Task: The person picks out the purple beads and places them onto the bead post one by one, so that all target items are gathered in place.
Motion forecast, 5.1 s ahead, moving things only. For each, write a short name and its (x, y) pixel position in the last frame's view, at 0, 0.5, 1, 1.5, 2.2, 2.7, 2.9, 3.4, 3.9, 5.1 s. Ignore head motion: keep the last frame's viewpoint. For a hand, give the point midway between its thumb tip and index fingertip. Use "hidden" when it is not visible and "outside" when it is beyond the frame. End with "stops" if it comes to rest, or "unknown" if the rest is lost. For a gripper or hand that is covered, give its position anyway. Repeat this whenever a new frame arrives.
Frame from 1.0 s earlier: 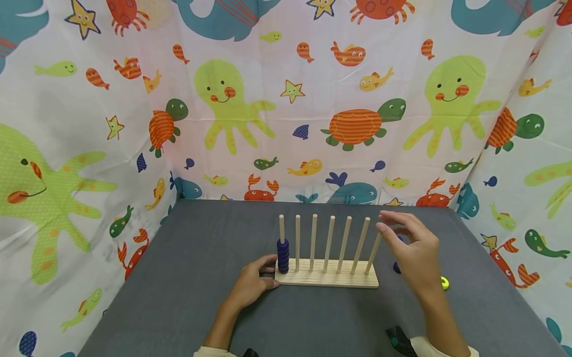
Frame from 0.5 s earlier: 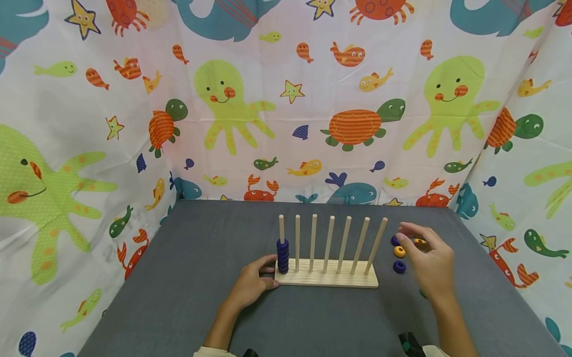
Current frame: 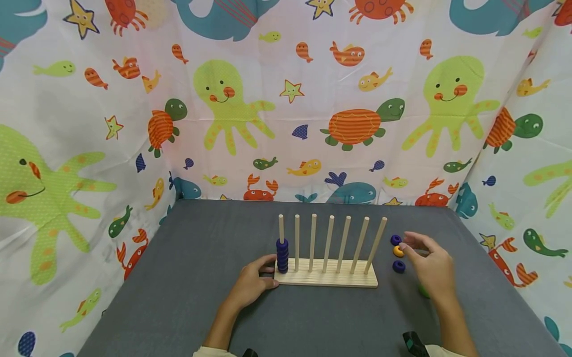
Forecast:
purple bead: (399, 266) (399, 266) (398, 266) (399, 266) (400, 259) (403, 249) (405, 245) (405, 230) (398, 212) (321, 214)
right hand: (402, 237) (400, 251) (398, 257) (397, 261) (399, 256) (401, 248) (402, 243) (404, 226) (397, 211) (324, 216)

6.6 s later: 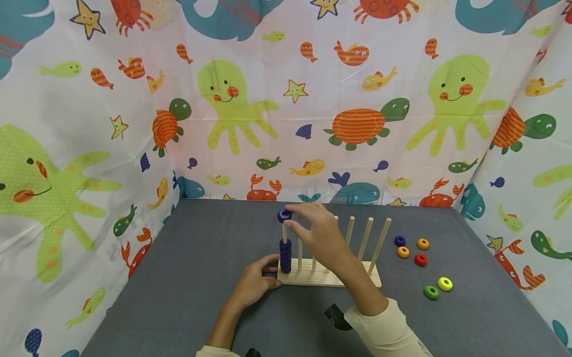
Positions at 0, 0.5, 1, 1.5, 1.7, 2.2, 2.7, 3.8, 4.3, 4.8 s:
purple bead: (284, 215) (285, 237) stops
right hand: (287, 215) (295, 215) (336, 212) (385, 208) (397, 209) (404, 219) (401, 230) (397, 238) stops

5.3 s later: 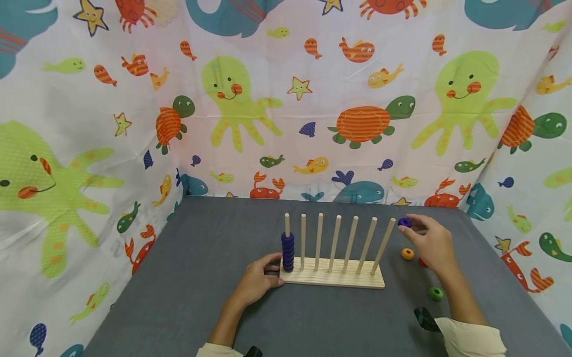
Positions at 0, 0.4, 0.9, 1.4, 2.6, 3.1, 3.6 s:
purple bead: (405, 223) (406, 207) (383, 205) (341, 208) (294, 214) (288, 212) (287, 230)
right hand: (403, 221) (405, 206) (383, 205) (344, 211) (297, 215) (291, 214) (292, 216)

